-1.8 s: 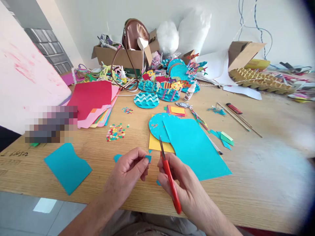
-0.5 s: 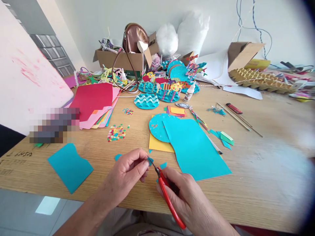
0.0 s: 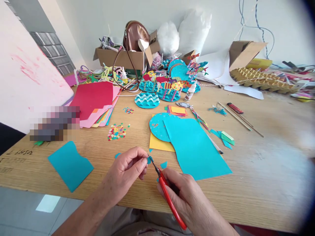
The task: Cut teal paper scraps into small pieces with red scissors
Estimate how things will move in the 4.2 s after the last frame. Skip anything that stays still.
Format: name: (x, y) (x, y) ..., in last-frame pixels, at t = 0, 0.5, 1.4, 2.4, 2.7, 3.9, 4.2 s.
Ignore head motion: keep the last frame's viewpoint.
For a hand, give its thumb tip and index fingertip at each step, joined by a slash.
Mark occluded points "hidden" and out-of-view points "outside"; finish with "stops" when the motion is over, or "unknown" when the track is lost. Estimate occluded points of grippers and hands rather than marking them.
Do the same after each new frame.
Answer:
left hand: (147, 159)/(148, 166) (145, 156)/(147, 164) (145, 155)/(144, 165) (145, 162)/(145, 170) (145, 161)/(145, 168) (144, 162)/(144, 170) (145, 163)/(144, 171)
right hand: (159, 180)/(169, 195) (156, 180)/(167, 196) (153, 181)/(163, 195) (155, 185)/(165, 198) (154, 184)/(166, 200) (155, 186)/(166, 201) (155, 185)/(167, 203)

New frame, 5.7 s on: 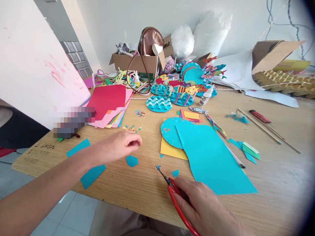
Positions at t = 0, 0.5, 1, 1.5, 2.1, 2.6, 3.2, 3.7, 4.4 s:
red scissors: (176, 198) (183, 205) (196, 206) (208, 192) (211, 190) (210, 176) (197, 166) (180, 202) (180, 200)
four-sided teal paper scrap: (176, 173) (176, 173) (176, 173) (176, 173) (178, 171) (181, 170) (177, 166) (166, 158) (169, 161)
left hand: (136, 145)/(139, 149) (155, 168)/(155, 177) (129, 161)/(135, 160) (145, 161)/(151, 160) (174, 171)/(177, 175) (176, 165)/(178, 171) (178, 169)/(176, 173) (167, 157)/(168, 162) (170, 164)/(173, 169)
right hand: (171, 190)/(174, 203) (178, 197)/(180, 205) (186, 194)/(188, 207) (195, 184)/(203, 201) (202, 185)/(207, 196) (195, 177)/(196, 175) (182, 166)/(186, 165) (170, 190)/(180, 203) (171, 184)/(178, 199)

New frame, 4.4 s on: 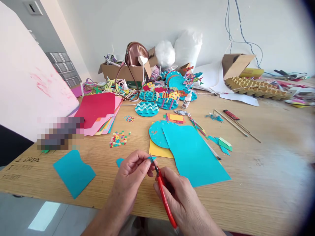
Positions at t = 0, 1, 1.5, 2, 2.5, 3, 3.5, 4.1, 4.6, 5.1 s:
red scissors: (163, 191) (164, 195) (171, 201) (187, 189) (192, 190) (189, 190) (189, 190) (165, 157) (158, 151) (158, 163)
four-sided teal paper scrap: (152, 159) (151, 161) (156, 168) (152, 170) (149, 171) (146, 172) stops
tiny teal paper piece: (150, 157) (150, 157) (150, 157) (150, 157) (150, 157) (150, 157) (151, 158) (153, 160) (147, 160) (144, 160)
left hand: (152, 161)/(155, 165) (151, 162)/(152, 166) (155, 167)/(155, 173) (151, 167)/(151, 175) (146, 167)/(148, 171) (148, 158)/(149, 160) (148, 156)/(149, 162) (156, 161)/(153, 161) (146, 155)/(146, 160) (145, 159)/(142, 162)
right hand: (155, 179)/(162, 192) (157, 182)/(167, 198) (164, 188)/(172, 205) (181, 181)/(188, 197) (185, 179)/(191, 195) (183, 179)/(191, 196) (183, 180)/(190, 196) (159, 162)/(159, 159) (148, 158)/(152, 154) (159, 167)/(158, 167)

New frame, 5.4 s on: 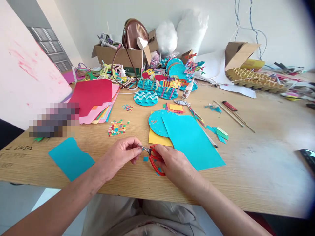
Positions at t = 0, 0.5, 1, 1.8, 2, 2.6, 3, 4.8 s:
red scissors: (155, 157) (155, 157) (167, 146) (166, 144) (175, 145) (191, 148) (191, 147) hidden
tiny teal paper piece: (142, 149) (142, 151) (154, 155) (155, 153) (145, 136) (132, 111) (132, 111) hidden
left hand: (143, 150)/(140, 153) (144, 150)/(140, 154) (157, 153)/(152, 156) (160, 156)/(156, 157) (146, 136)/(145, 139) (134, 110)/(133, 108) (134, 111)/(133, 109) (146, 102)/(146, 98)
right hand: (159, 160)/(154, 159) (157, 159)/(154, 159) (155, 155)/(162, 151) (156, 152)/(161, 150) (162, 149)/(167, 147) (179, 144)/(180, 149) (179, 145)/(181, 149) unknown

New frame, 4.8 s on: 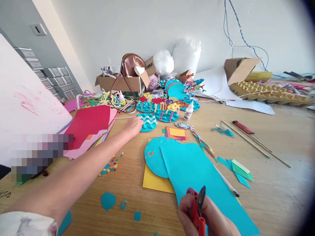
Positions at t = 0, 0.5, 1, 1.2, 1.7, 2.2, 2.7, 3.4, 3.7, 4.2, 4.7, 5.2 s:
red scissors: hidden hidden (197, 215) (197, 217) (190, 210) outside (158, 233) (165, 229) (167, 226) outside outside outside
triangular teal paper scrap: outside outside outside outside outside outside (154, 235) (153, 226) (150, 231) (142, 225) (152, 232) (152, 232)
left hand: (143, 127)/(144, 123) (133, 131)/(133, 133) (127, 139)/(127, 141) (125, 139)/(126, 142) (132, 156)/(135, 158) outside outside outside outside (142, 232)/outside outside outside

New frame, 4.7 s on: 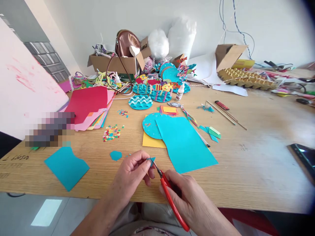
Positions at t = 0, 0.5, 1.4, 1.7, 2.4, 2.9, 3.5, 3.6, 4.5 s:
red scissors: (169, 193) (169, 191) (175, 179) (180, 177) (182, 177) (182, 177) (184, 180) (185, 181) hidden
triangular teal paper scrap: (152, 161) (152, 160) (153, 170) (156, 165) stops
tiny teal paper snippet: hidden hidden (152, 159) (152, 159) hidden hidden hidden hidden (127, 116)
left hand: (154, 161)/(154, 168) (155, 161)/(155, 168) (149, 167)/(153, 172) (147, 159)/(149, 163) (149, 157)/(149, 161) (150, 159)/(151, 162) (146, 149)/(147, 153) (139, 135)/(140, 138) (128, 114)/(128, 111)
right hand: (160, 182)/(167, 196) (161, 181)/(165, 196) (169, 170)/(176, 186) (172, 167)/(180, 183) (174, 167)/(183, 183) stops

